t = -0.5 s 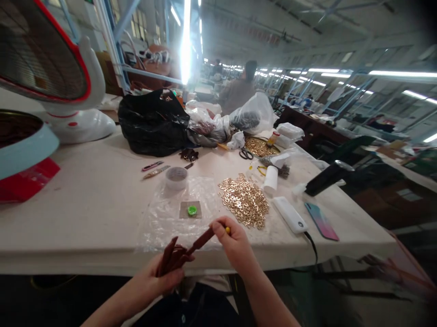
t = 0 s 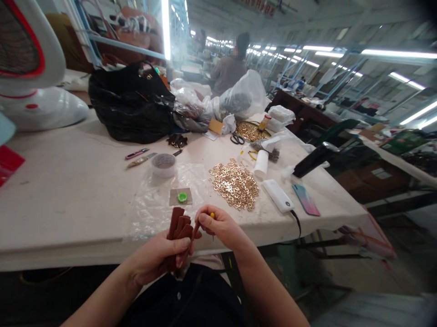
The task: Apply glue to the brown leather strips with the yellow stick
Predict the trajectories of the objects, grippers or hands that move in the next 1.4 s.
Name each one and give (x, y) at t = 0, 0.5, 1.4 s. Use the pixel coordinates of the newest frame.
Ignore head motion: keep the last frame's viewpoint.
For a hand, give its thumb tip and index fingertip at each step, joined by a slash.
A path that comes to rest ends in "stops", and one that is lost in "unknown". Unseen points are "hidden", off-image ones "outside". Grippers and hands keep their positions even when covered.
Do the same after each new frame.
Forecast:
bunch of brown leather strips: (179, 238) (161, 221) (159, 205)
yellow stick: (212, 215) (222, 193) (209, 215)
left hand: (190, 241)/(197, 240) (176, 218)/(171, 226) (174, 203)/(170, 207)
right hand: (197, 215)/(197, 220) (221, 190)/(218, 190) (193, 214)/(195, 215)

